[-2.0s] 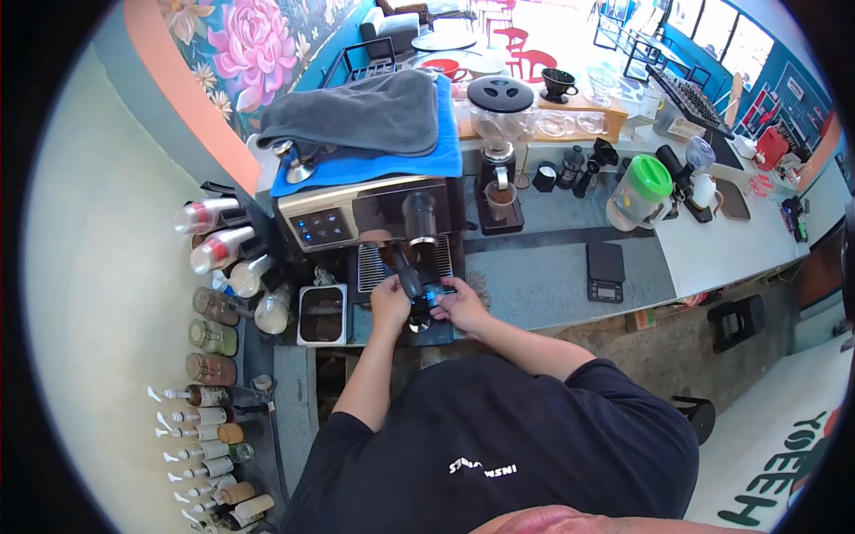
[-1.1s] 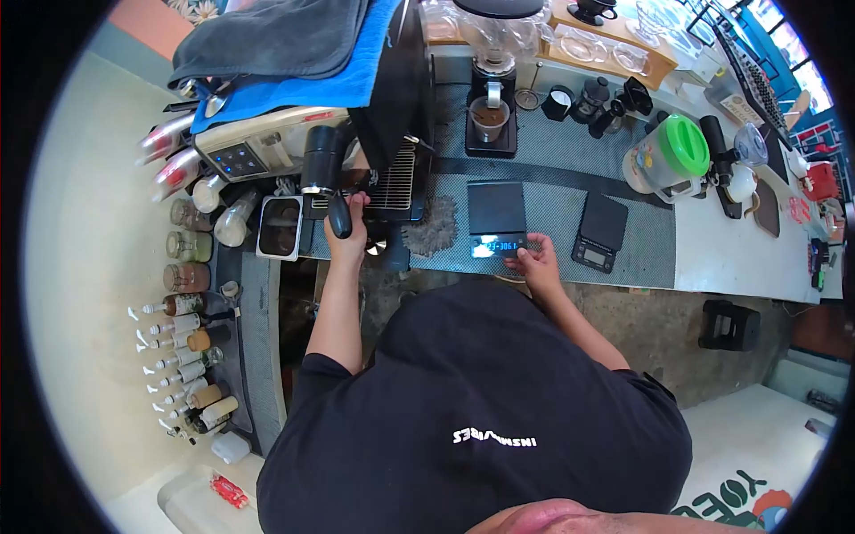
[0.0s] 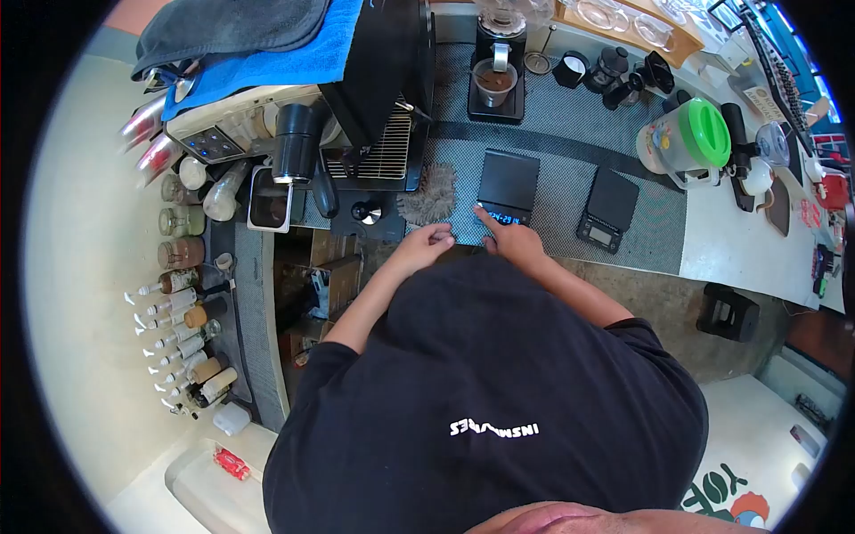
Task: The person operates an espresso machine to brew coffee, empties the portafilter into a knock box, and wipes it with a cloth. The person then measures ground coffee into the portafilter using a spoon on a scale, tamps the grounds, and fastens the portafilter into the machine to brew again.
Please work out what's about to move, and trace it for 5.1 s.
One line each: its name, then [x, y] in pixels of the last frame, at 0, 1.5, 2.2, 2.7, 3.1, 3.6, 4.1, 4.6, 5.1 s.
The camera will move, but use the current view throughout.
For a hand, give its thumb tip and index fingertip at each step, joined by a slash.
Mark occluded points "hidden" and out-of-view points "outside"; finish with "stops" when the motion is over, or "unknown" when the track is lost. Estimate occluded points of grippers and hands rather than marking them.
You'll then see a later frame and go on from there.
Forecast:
portafilter with black handle: [322, 180] [322, 180] [322, 180] [322, 180] [305, 176] [267, 159] [270, 151] [268, 172] [264, 211]
left hand: [453, 240]/[450, 226] [362, 270]/[373, 258] [335, 261]/[342, 250] [333, 247]/[344, 233] [324, 254]/[334, 240] [288, 258]/[295, 246] [279, 241]/[286, 235] [273, 234]/[281, 231] [273, 224]/[281, 228]
right hand: [490, 241]/[477, 208] [468, 250]/[487, 209] [466, 247]/[483, 207] [432, 218]/[447, 201] [305, 160]/[303, 163] [263, 139]/[270, 136] [269, 133]/[272, 132] [260, 171]/[265, 174] [277, 228]/[275, 206]

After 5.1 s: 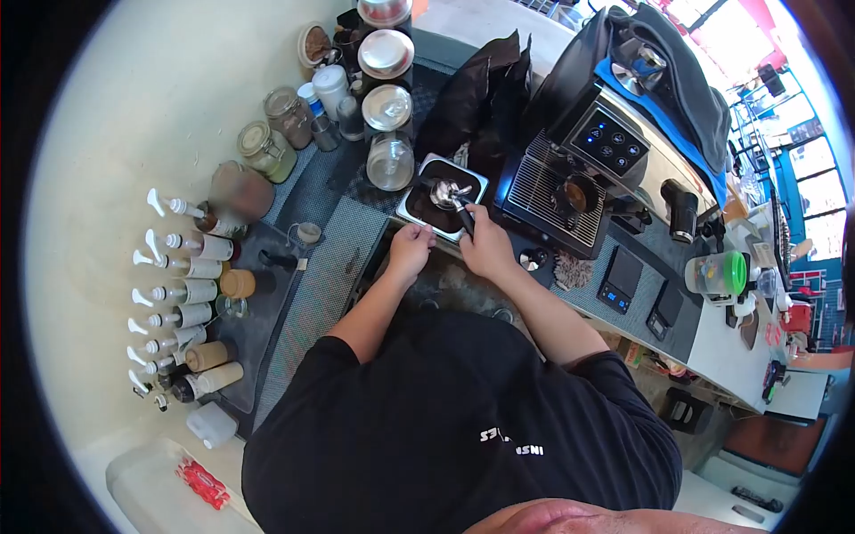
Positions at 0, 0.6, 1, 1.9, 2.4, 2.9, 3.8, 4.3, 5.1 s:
portafilter with black handle: [460, 208] [461, 200] [465, 197] [633, 305] [586, 293] [458, 306] [477, 295] [616, 307] [619, 269]
gray shaggy cloth: [573, 271] [573, 271] [573, 271] [585, 265] [603, 285] [448, 346] [444, 316] [579, 293] [587, 281]
left hand: [430, 224]/[433, 233] [430, 225]/[432, 235] [430, 225]/[432, 235] [567, 288]/[571, 274] [586, 294]/[581, 284] [422, 335]/[424, 307] [416, 291]/[440, 283] [569, 287]/[571, 286] [559, 287]/[548, 283]
right hand: [466, 234]/[471, 211] [468, 228]/[464, 204] [473, 229]/[473, 206] [654, 327]/[646, 313] [618, 315]/[608, 303] [504, 343]/[488, 320] [499, 325]/[490, 312] [619, 325]/[622, 322] [632, 283]/[638, 267]

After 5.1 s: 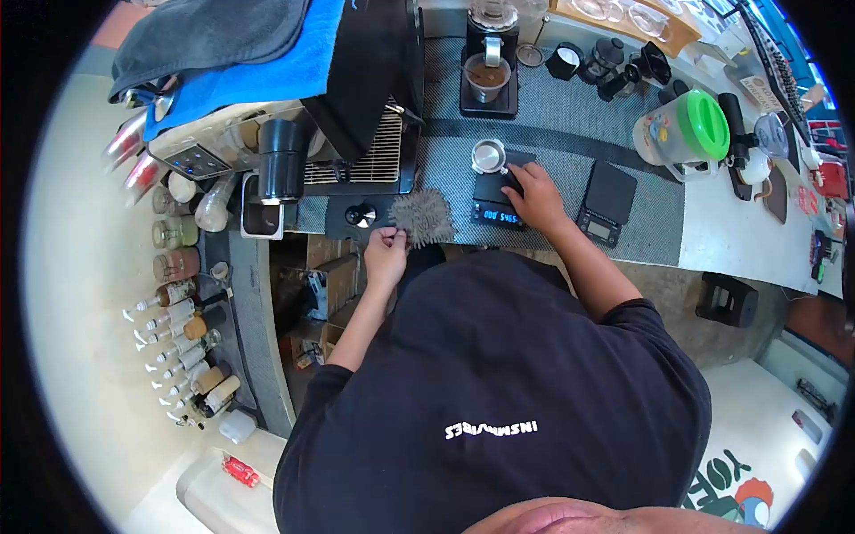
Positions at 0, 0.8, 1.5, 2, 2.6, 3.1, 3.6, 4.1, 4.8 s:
gray shaggy cloth: [422, 218] [405, 210] stops
left hand: [402, 232]/[395, 231] [467, 222]/[470, 211] [456, 208]/[462, 203] [452, 199]/[458, 197] stops
right hand: [508, 191]/[512, 166] [522, 225]/[530, 224] [546, 185]/[546, 168] [521, 195]/[529, 179] [543, 213]/[554, 208] [522, 105]/[531, 97] [506, 100]/[517, 90] [476, 93]/[504, 64] [480, 96]/[497, 69]

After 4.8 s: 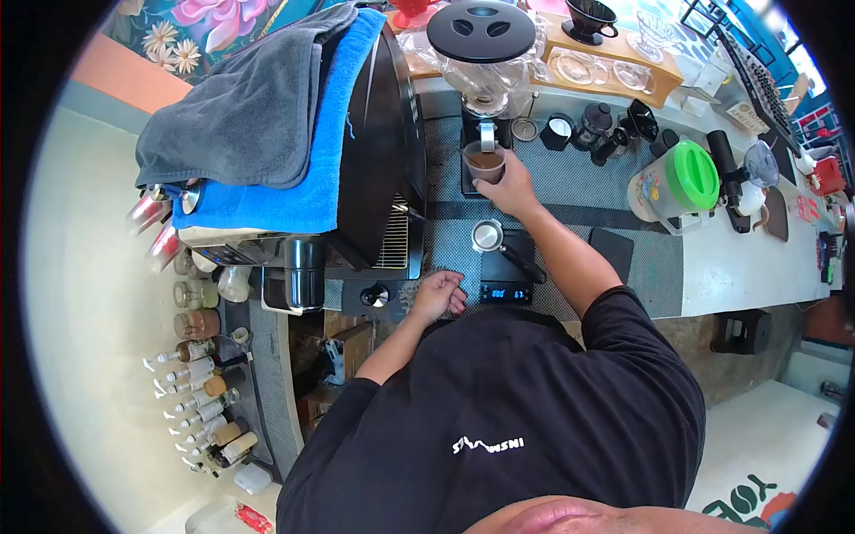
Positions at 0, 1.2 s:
clear plastic cup of ground coffee: [485, 163] [463, 282]
left hand: [454, 280]/[462, 278] [486, 301]/[464, 265]
right hand: [478, 182]/[493, 153] [529, 300]/[539, 303]

